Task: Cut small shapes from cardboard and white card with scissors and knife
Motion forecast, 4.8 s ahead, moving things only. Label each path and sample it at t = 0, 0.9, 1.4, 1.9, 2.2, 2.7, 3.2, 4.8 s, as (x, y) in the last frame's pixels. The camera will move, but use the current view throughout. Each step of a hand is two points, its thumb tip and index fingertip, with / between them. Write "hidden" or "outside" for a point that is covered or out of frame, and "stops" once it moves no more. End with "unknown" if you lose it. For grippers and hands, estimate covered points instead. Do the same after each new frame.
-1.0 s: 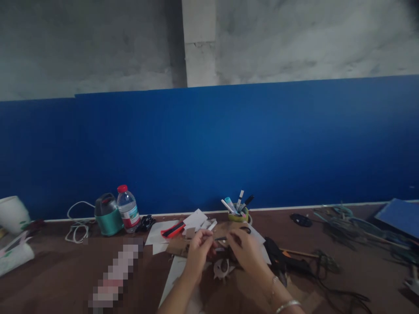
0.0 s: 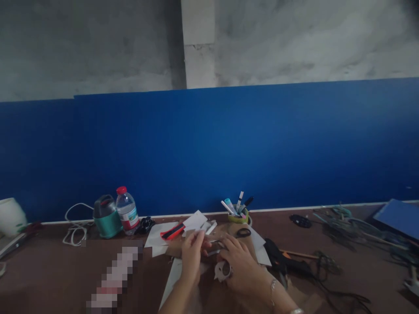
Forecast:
white card cutout with round hole: (222, 271) (223, 240) (220, 240) (208, 232) (203, 232) (204, 235) (217, 247) (214, 242)
black-handled scissors: (236, 235) (236, 235) (236, 235) (236, 235) (229, 240) (233, 247) (226, 253) (225, 259)
left hand: (205, 229)/(206, 234) (218, 239)/(218, 240) (219, 240)/(217, 242) (203, 234)/(202, 236) (197, 234)/(195, 234) (197, 236)/(196, 236) (211, 247)/(213, 247) (207, 240)/(206, 241)
right hand: (232, 278)/(218, 263) (223, 245)/(222, 237) (223, 240)/(219, 236) (236, 250)/(232, 244) (238, 257)/(232, 245) (249, 265)/(235, 248) (246, 287)/(227, 246) (235, 306)/(225, 248)

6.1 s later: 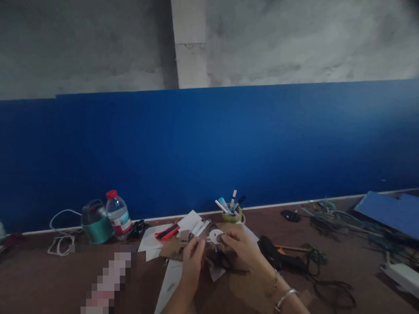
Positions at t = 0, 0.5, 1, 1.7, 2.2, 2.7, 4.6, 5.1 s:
black hot glue gun: (274, 255) (274, 255) (268, 254) (292, 227) (239, 265) (248, 257) (239, 267) (238, 267)
left hand: (204, 239)/(203, 250) (208, 237)/(209, 236) (213, 240)/(213, 237) (212, 242)/(213, 243) (212, 239)/(213, 246) stops

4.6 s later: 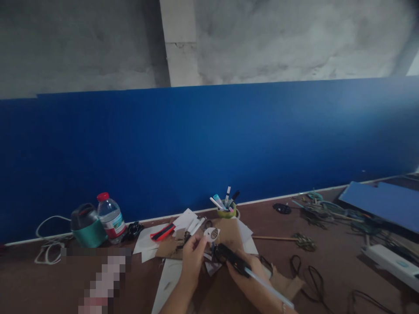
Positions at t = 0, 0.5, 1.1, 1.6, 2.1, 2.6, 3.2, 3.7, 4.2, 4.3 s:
black hot glue gun: (234, 260) (234, 260) (234, 259) (234, 259) (234, 259) (231, 263) (230, 262) (229, 265) (239, 248) (239, 250)
right hand: (230, 261)/(232, 270) (231, 262)/(231, 269) (231, 262)/(231, 268) (231, 262)/(231, 268) (231, 261)/(231, 268) (230, 266)/(233, 274) (231, 266)/(233, 273) (232, 269)/(233, 273) (253, 266)/(244, 247) (253, 268)/(244, 246)

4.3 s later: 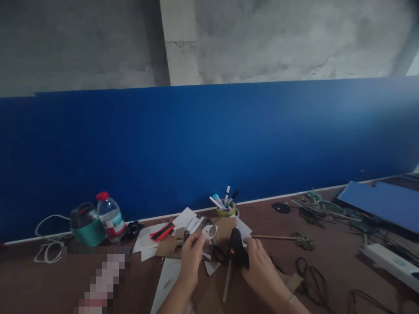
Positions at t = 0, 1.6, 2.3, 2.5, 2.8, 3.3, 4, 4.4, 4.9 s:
right hand: (251, 266)/(243, 245) (220, 261)/(213, 263) (220, 246)/(217, 238) unknown

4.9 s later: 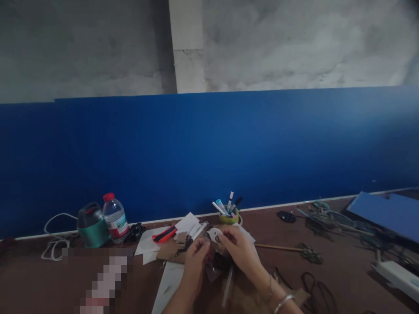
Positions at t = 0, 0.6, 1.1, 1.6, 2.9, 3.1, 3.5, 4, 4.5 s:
white card cutout with round hole: (215, 235) (216, 235) (215, 235) (219, 231) (215, 234) (215, 234) (217, 233) (217, 237) (207, 236)
left hand: (211, 241)/(208, 250) (210, 241)/(209, 247) (210, 241)/(209, 247) (213, 243)/(211, 251) (213, 244)/(213, 246) (213, 244)/(212, 247) (213, 242)/(212, 246) (222, 256)/(217, 241) (206, 238)/(206, 238)
right hand: (220, 233)/(219, 239) (219, 234)/(218, 238) (219, 234)/(218, 239) (222, 231)/(220, 235) (218, 234)/(216, 238) (218, 234)/(217, 239) (221, 232)/(219, 237) (222, 240)/(227, 246) (245, 264)/(242, 253)

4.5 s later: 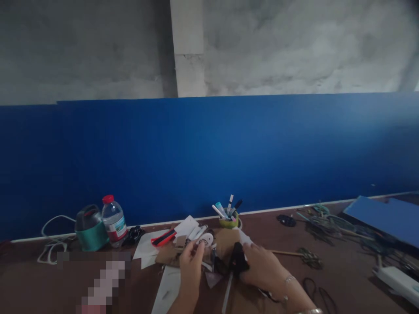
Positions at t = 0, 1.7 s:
black hot glue gun: (238, 259) (223, 267)
right hand: (245, 269)/(241, 257) (219, 271)/(220, 274)

